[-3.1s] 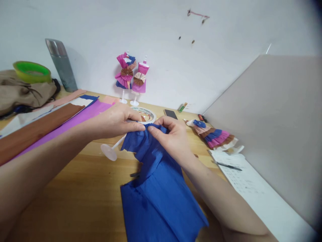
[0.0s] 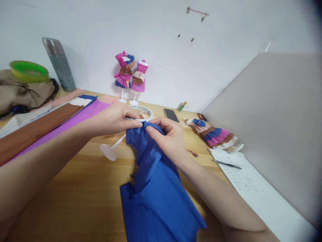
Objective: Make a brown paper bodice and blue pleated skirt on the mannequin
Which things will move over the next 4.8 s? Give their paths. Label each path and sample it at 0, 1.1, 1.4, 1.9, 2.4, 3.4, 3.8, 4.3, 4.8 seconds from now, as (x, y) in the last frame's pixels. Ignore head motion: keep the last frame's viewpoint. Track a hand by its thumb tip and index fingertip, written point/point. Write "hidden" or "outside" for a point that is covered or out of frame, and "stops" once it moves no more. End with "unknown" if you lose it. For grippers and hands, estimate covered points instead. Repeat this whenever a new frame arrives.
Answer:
right hand: (147, 128)/(145, 130) (148, 126)/(152, 132) (148, 126)/(151, 133) (146, 127)/(158, 135) (150, 127)/(151, 131) (150, 126)/(154, 129) (148, 126)/(158, 128) (151, 126)/(157, 129) (151, 127)/(151, 130)

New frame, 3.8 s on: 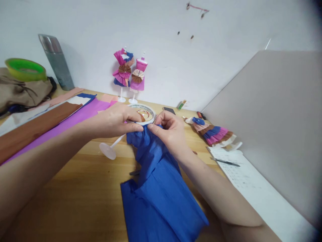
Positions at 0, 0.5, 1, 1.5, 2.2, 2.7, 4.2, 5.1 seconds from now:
right hand: (147, 125)/(157, 127) (150, 124)/(156, 127) (150, 125)/(150, 128) (150, 125)/(152, 127) (150, 125)/(151, 127) (147, 128)/(148, 129) (148, 127)/(151, 119) (143, 129)/(139, 119)

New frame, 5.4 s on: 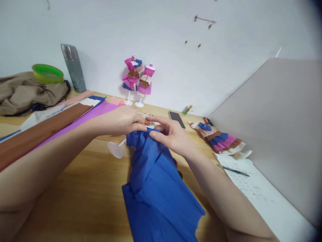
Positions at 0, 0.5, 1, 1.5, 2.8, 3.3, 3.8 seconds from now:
blue crepe paper sheet: (157, 185) (142, 169) (142, 141) (135, 132) (123, 143) (131, 137) (140, 151)
white tape roll: (149, 124) (124, 83) (117, 91) (120, 80) (126, 93) (130, 96) (133, 100)
left hand: (145, 127)/(135, 131) (129, 96)/(116, 102) (117, 98)/(109, 105) (119, 86)/(105, 96) (127, 94)/(121, 108) (130, 99)/(120, 113) (130, 105)/(110, 110)
right hand: (148, 133)/(143, 120) (150, 138)/(146, 116) (165, 123)/(160, 109) (134, 162)/(131, 158) (131, 155)/(122, 136) (135, 160)/(122, 165) (150, 145)/(143, 133)

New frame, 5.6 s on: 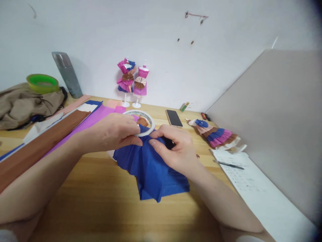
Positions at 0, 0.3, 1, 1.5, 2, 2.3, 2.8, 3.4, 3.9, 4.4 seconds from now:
white tape roll: (140, 123) (141, 125) (142, 130) (143, 131) (136, 120) (138, 121) (138, 119) (139, 121) (139, 123) (142, 128)
left hand: (143, 141)/(132, 140) (144, 142)/(129, 142) (142, 145)/(126, 145) (144, 135)/(125, 137) (137, 126)/(122, 131) (139, 130)/(126, 135) (141, 131)/(128, 135) (142, 133)/(128, 136) (142, 135)/(130, 139) (142, 124)/(126, 135)
right hand: (151, 138)/(152, 144) (150, 138)/(153, 143) (145, 141)/(145, 142) (141, 138)/(140, 138) (148, 134)/(150, 134) (147, 134)/(148, 136) (148, 133)/(148, 138) (146, 134)/(149, 138) (145, 133)/(150, 134) (144, 135)/(143, 135)

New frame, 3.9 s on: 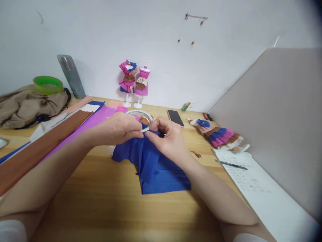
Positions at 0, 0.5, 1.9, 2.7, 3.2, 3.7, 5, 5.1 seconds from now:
blue crepe paper sheet: (152, 165) (150, 164) (152, 164) (153, 164) (151, 161) (152, 153) (154, 159) (154, 158)
white tape roll: (140, 122) (143, 126) (143, 120) (144, 121) (147, 126) hidden (142, 119) (142, 119)
left hand: (143, 133)/(131, 137) (143, 122)/(127, 133) (145, 125)/(141, 133) (147, 129)/(136, 136) (148, 126)/(131, 133) unknown
right hand: (146, 131)/(151, 132) (144, 133)/(143, 133) (148, 134)/(150, 139) (148, 131)/(154, 133) (146, 129)/(156, 134) (156, 133)/(159, 136) (152, 128)/(153, 134) (152, 130)/(154, 137)

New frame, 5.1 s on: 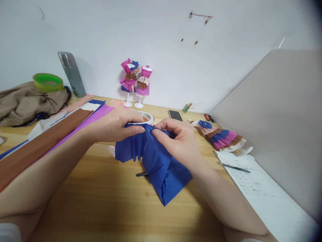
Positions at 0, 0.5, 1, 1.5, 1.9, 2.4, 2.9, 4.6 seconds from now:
white tape roll: (144, 119) (144, 120) (148, 125) (148, 124) (149, 124) (150, 123) (148, 120) hidden
right hand: (154, 130)/(156, 137) (154, 130)/(157, 137) (155, 130)/(157, 137) (152, 132)/(156, 136) (151, 131)/(150, 135) (149, 133)/(152, 134) (154, 130)/(156, 133) (154, 132)/(161, 137)

